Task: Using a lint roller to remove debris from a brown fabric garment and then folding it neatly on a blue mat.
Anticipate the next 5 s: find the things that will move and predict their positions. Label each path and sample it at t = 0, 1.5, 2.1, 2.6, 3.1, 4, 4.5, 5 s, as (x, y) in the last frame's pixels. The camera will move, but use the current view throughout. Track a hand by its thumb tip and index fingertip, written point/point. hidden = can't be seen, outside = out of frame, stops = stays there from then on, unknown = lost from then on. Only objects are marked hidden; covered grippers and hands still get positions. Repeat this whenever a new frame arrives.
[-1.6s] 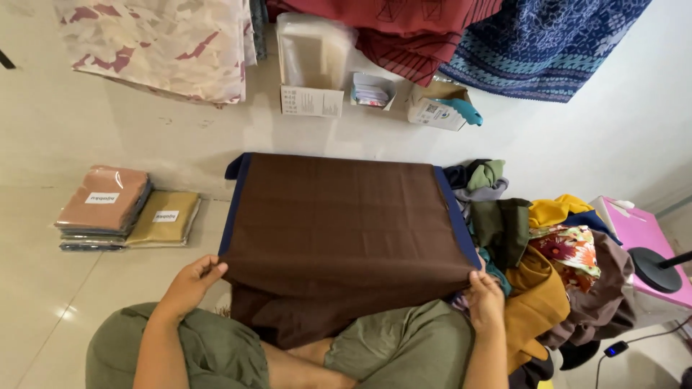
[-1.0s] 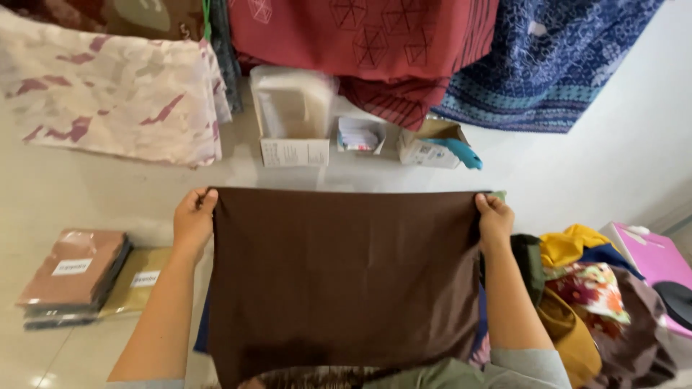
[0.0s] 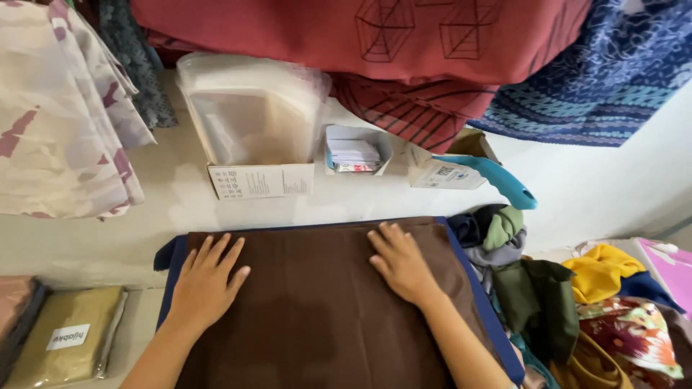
brown fabric garment: (324, 311) (338, 337) stops
blue lint roller: (487, 175) (495, 156) (315, 350) (218, 243) (320, 386) (331, 349) (338, 261) (373, 332)
left hand: (245, 271)/(237, 240) (222, 356)/(212, 323) (205, 357)/(205, 339) (198, 359)/(197, 344) (201, 360)/(197, 341) (231, 355)/(214, 320) stops
right hand: (373, 262)/(373, 234) (499, 159)/(522, 140) outside/(348, 351) (231, 270)/(230, 243) outside outside/(348, 369) (346, 293)/(350, 270) (389, 385)/(392, 352)

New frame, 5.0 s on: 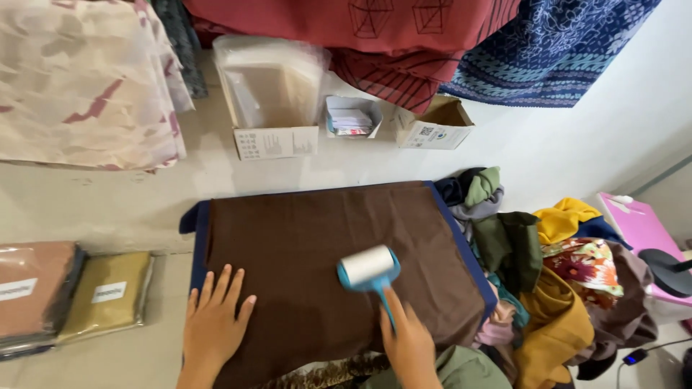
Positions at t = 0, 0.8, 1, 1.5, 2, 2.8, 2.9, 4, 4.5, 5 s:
brown fabric garment: (335, 276) (335, 276) (335, 276) (335, 276) (335, 276) (335, 276) (335, 276) (345, 282) (349, 294) (337, 247)
blue lint roller: (372, 276) (372, 197) (402, 245) (436, 244) (430, 222) (493, 146) (476, 107) (458, 129) stops
left hand: (252, 300)/(237, 272) (250, 307)/(234, 279) (252, 309)/(236, 278) (252, 310)/(236, 282) (249, 309)/(234, 281) (210, 310)/(199, 296) (208, 314)/(197, 302) (217, 387)/(204, 381) outside (174, 239)/(178, 245)
right hand: (386, 316)/(388, 288) (384, 222)/(388, 201) (418, 279)/(420, 253) (453, 273)/(455, 251) (445, 251)/(449, 230) (519, 201)/(528, 176) (502, 152)/(511, 127) (485, 318)/(486, 311) (484, 314)/(481, 301) (481, 205)/(481, 210)

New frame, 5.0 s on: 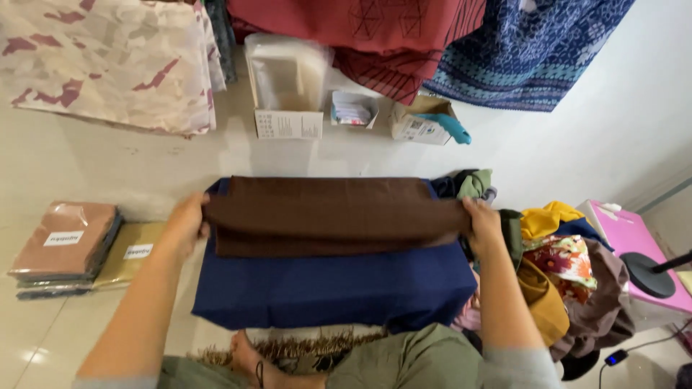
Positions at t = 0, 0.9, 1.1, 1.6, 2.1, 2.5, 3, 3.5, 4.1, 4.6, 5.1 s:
brown fabric garment: (335, 216) (328, 232) (328, 236) (329, 233) (329, 225) stops
blue lint roller: (444, 125) (444, 125) (444, 125) (444, 125) (449, 124) (452, 135) (272, 261) (422, 249) (293, 270) (417, 262) (371, 240)
left hand: (206, 195)/(208, 203) (213, 267)/(203, 272) (236, 256)/(226, 237) (258, 265)/(247, 239) (211, 247)/(222, 237) (210, 239)/(218, 229) (244, 254)/(244, 238) (235, 260)/(231, 237) (254, 259)/(250, 236) (255, 262)/(249, 239) (251, 242)/(244, 219)
right hand: (465, 196)/(466, 200) (444, 249)/(453, 252) (412, 248)/(423, 235) (429, 254)/(440, 233) (449, 126)/(472, 116) (443, 179)/(478, 155) (298, 250)/(301, 249) (446, 236)/(446, 236) (322, 255)/(321, 253) (445, 258)/(442, 249) (398, 244)/(400, 233)

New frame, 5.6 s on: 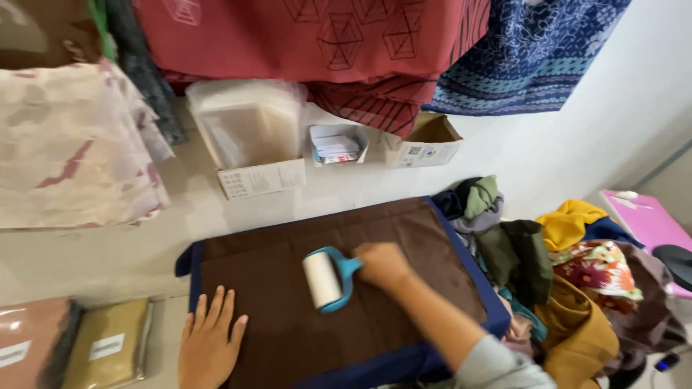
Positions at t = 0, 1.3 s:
blue lint roller: (332, 277) (482, 293)
right hand: (360, 263)/(361, 261) (527, 305)/(529, 297)

